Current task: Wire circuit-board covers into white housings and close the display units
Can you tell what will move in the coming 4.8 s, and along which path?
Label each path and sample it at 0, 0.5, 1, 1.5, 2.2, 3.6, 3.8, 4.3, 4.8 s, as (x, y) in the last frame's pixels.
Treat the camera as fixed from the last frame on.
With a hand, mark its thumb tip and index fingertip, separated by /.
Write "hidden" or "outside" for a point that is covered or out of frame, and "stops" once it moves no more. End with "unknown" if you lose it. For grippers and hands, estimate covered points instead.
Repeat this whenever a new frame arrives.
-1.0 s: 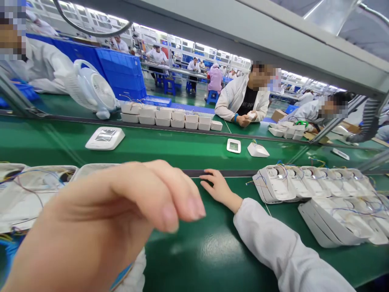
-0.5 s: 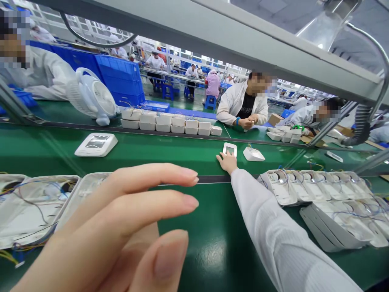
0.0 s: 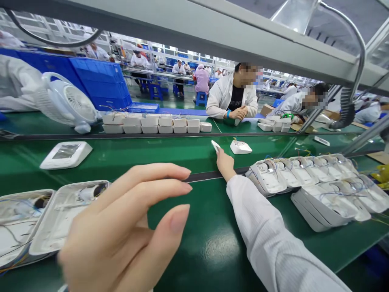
white display cover with green circuit board: (216, 147) (187, 163) (191, 169) (181, 166) (210, 208) (206, 203) (205, 205) (203, 206) (207, 205)
white housing with colored wires: (241, 148) (241, 148) (235, 147) (213, 157) (225, 227) (221, 235) stops
left hand: (189, 201)/(201, 196) (190, 162)/(191, 160) (179, 165)/(190, 162) (168, 164)/(177, 159) (199, 214)/(193, 197) (201, 215)/(208, 200) (201, 215)/(208, 200) (203, 216)/(211, 202) (204, 217)/(211, 202)
right hand: (220, 153)/(220, 151) (200, 162)/(198, 164) (221, 154)/(229, 145) (221, 161)/(218, 167) (236, 220)/(222, 216) (227, 202)/(225, 208) (224, 211)/(223, 219) (226, 209)/(223, 214) (224, 199)/(223, 208)

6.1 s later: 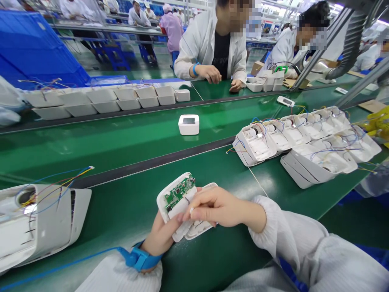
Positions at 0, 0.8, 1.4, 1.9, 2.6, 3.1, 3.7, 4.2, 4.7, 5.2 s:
white display cover with green circuit board: (178, 205) (179, 204) (180, 204) (173, 212) (181, 211) (178, 209) (182, 206) (183, 206) (183, 215) (184, 215)
left hand: (186, 210)/(189, 192) (187, 211)/(186, 192) (186, 215)/(186, 194) (176, 229)/(186, 193) (185, 228)/(186, 190) (185, 222)/(185, 188) (188, 221)/(191, 193) (189, 213)/(190, 192) stops
right hand: (192, 216)/(187, 222) (189, 203)/(194, 203) (194, 194)/(194, 200) (195, 192)/(196, 190) (189, 203)/(194, 200) (188, 203)/(193, 206) (190, 202)/(193, 206) (190, 199)/(195, 201) (190, 212)/(188, 184) (189, 210)/(189, 185)

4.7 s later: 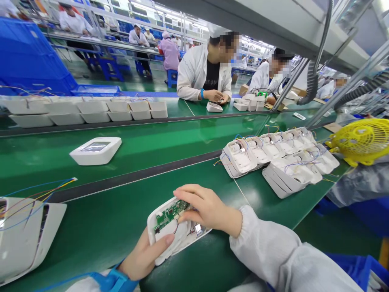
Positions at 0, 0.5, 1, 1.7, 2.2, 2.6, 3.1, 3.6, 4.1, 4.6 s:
white display cover with green circuit board: (169, 227) (170, 227) (170, 227) (173, 220) (177, 207) (182, 209) (170, 212) (172, 219) (163, 218) (163, 220)
left hand: (173, 230)/(174, 207) (174, 226)/(172, 205) (175, 227)/(172, 205) (176, 220)/(178, 205) (150, 218)/(168, 193) (189, 230)/(179, 194) (177, 230)/(167, 195) (180, 236)/(172, 199) (166, 253)/(169, 202) (167, 254)/(168, 202)
right hand: (177, 223)/(176, 194) (176, 221)/(177, 195) (176, 220)/(177, 196) (180, 214)/(181, 190) (185, 212)/(187, 204) (178, 228)/(178, 229) (185, 212)/(186, 212) (186, 214)/(186, 212) (179, 212)/(179, 209) (178, 214)/(178, 210)

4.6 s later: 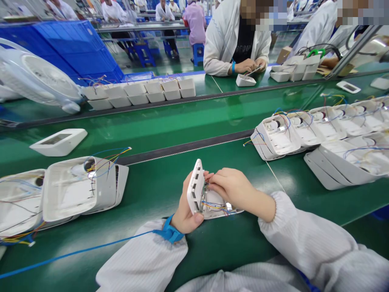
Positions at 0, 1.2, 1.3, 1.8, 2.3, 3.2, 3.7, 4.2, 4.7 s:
white display cover with green circuit board: (196, 188) (205, 185) (203, 184) (204, 183) (206, 184) stops
left hand: (201, 217)/(200, 173) (207, 209)/(208, 173) (205, 208)/(205, 172) (206, 206)/(205, 170) (210, 206)/(209, 170) (210, 208)/(207, 170) (210, 207)/(208, 170) (213, 210)/(209, 170) (213, 208)/(209, 170)
right hand: (209, 185)/(208, 183) (209, 184)/(213, 185) (209, 186)/(212, 184) (223, 179)/(221, 178) (215, 181)/(211, 178) (227, 208)/(222, 209) (223, 214)/(220, 214) (223, 235)/(221, 230) (221, 224)/(221, 219)

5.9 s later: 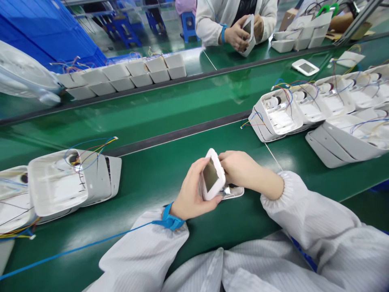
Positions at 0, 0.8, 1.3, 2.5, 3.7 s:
white display cover with green circuit board: (212, 174) (225, 185) (216, 176) (212, 180) (208, 178)
white housing with colored wires: (227, 187) (225, 193) (214, 185) (204, 173) (200, 164)
left hand: (219, 198)/(211, 160) (230, 211)/(223, 165) (221, 194)/(209, 162) (212, 191)/(198, 167) (194, 173)/(196, 162)
right hand: (219, 172)/(218, 174) (207, 164)/(206, 160) (211, 155)/(212, 151) (213, 164)/(210, 154) (209, 159)/(208, 152)

